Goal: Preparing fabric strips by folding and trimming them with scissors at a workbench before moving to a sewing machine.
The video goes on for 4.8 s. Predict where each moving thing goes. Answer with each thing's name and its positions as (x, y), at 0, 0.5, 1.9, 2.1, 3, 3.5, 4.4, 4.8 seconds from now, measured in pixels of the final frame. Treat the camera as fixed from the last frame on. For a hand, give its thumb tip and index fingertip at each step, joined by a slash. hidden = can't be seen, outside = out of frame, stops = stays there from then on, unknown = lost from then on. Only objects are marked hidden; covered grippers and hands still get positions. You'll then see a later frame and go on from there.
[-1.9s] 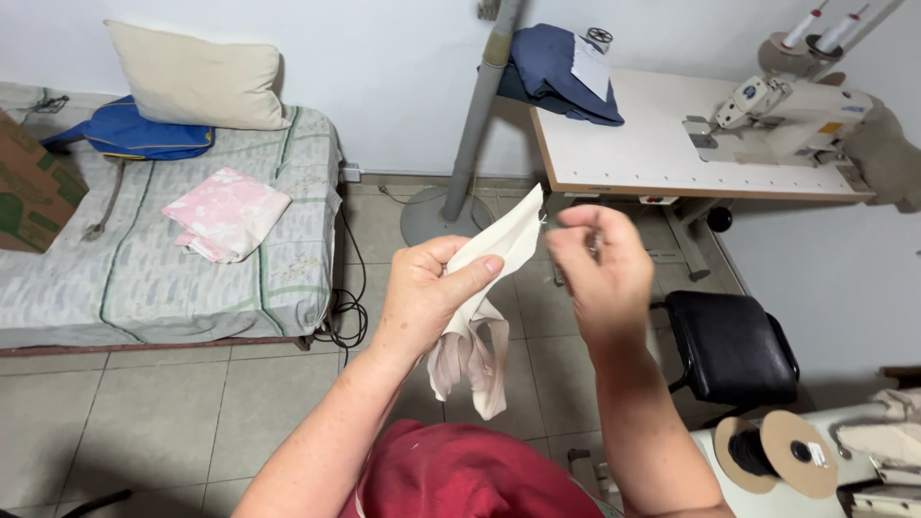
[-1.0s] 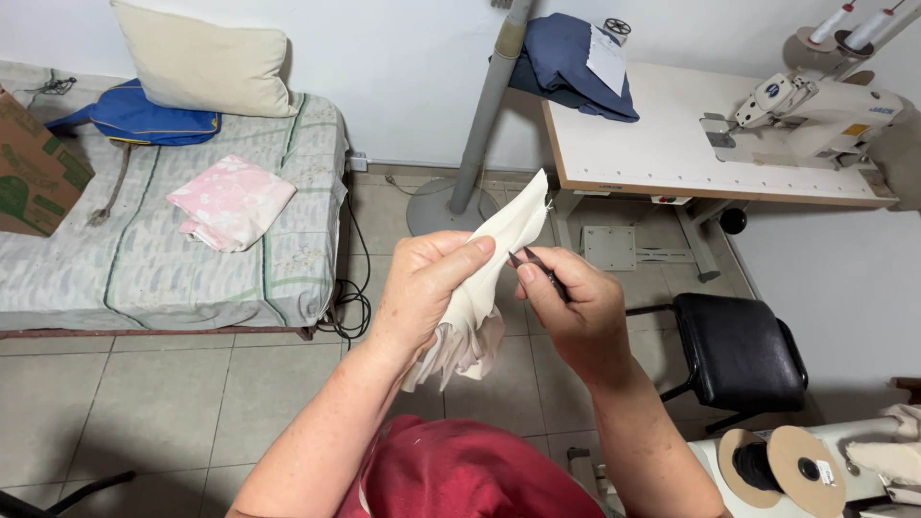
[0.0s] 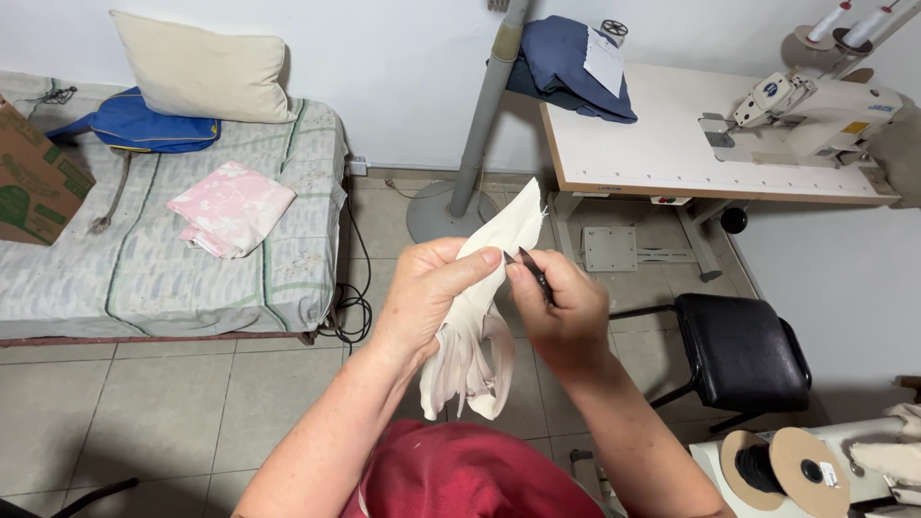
black thread snips: (535, 273) (511, 279) (514, 276) (512, 272) (537, 268) (538, 268) (535, 271) (541, 283)
right hand: (519, 265)/(513, 266) (510, 276)/(509, 291) (509, 277)/(507, 289) (512, 277)/(508, 291) (529, 263)/(522, 283) (529, 261)/(525, 282) (523, 270)/(523, 292) (520, 275)/(532, 297)

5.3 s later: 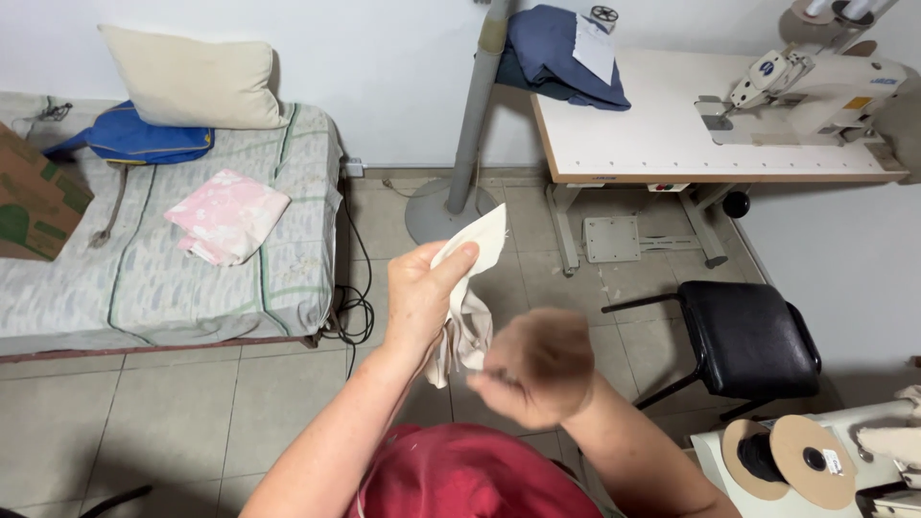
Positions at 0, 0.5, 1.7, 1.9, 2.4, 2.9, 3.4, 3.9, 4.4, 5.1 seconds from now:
cream fabric strip: (463, 295) (465, 300) (572, 220) (581, 139) (639, 81) (777, 41) (714, 64) (712, 41) (730, 44) (702, 87)
black thread snips: (549, 277) (576, 282) (656, 253) (612, 204) hidden hidden hidden (783, 76) (816, 60) (767, 116)
left hand: (476, 249)/(472, 247) (491, 260)/(485, 258) (571, 193)/(579, 181) (585, 100)/(590, 96) (622, 69)/(624, 74) (762, 13)/(763, 20) (718, 80)/(710, 91) (761, 44)/(759, 67) (776, 59)/(761, 57) (742, 99)/(730, 94)
right hand: (480, 355)/(504, 362) (529, 285)/(547, 232) (617, 242)/(619, 235) (596, 186)/(594, 189) (684, 105)/(677, 111) (810, 96)/(808, 96) (745, 115)/(747, 115) (765, 72)/(766, 77) (794, 58)/(795, 61) (752, 112)/(753, 113)

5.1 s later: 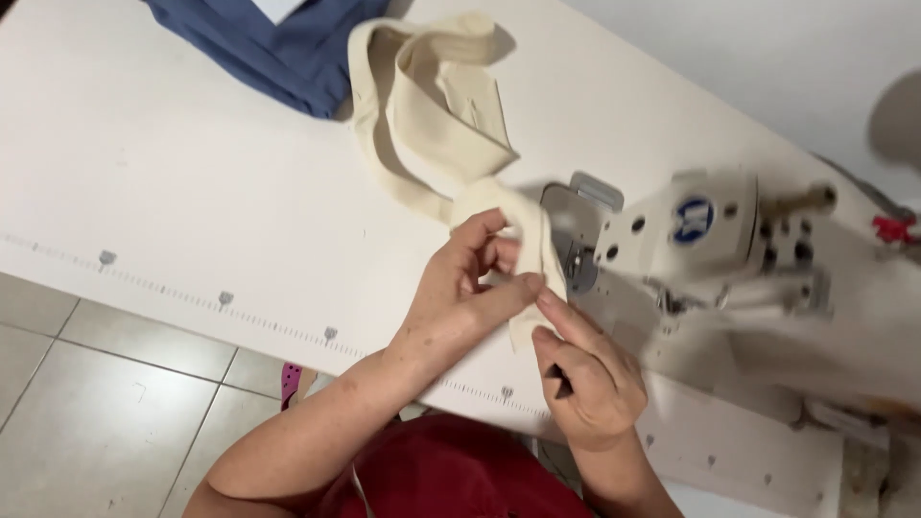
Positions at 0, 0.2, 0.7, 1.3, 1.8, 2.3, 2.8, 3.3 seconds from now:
cream fabric strip: (453, 180) (462, 239) (440, 324) (439, 335) (438, 326) (440, 338) (443, 338) (448, 326)
black thread snips: (558, 380) (539, 443) outside outside (555, 463) (560, 472) (572, 472) (572, 453)
left hand: (537, 282)/(525, 245) (542, 343)/(528, 319) (507, 405)/(503, 383) (502, 464)/(506, 409) (505, 475)/(527, 420) (508, 487)/(535, 444) (514, 490)/(544, 445) (523, 480)/(561, 438)
right hand: (533, 340)/(538, 342) (528, 401)/(531, 401) (511, 498)/(510, 511) (494, 502)/(485, 500) (542, 461)/(551, 448) (549, 468)/(555, 460) (553, 463)/(562, 461) (550, 458)/(570, 468)

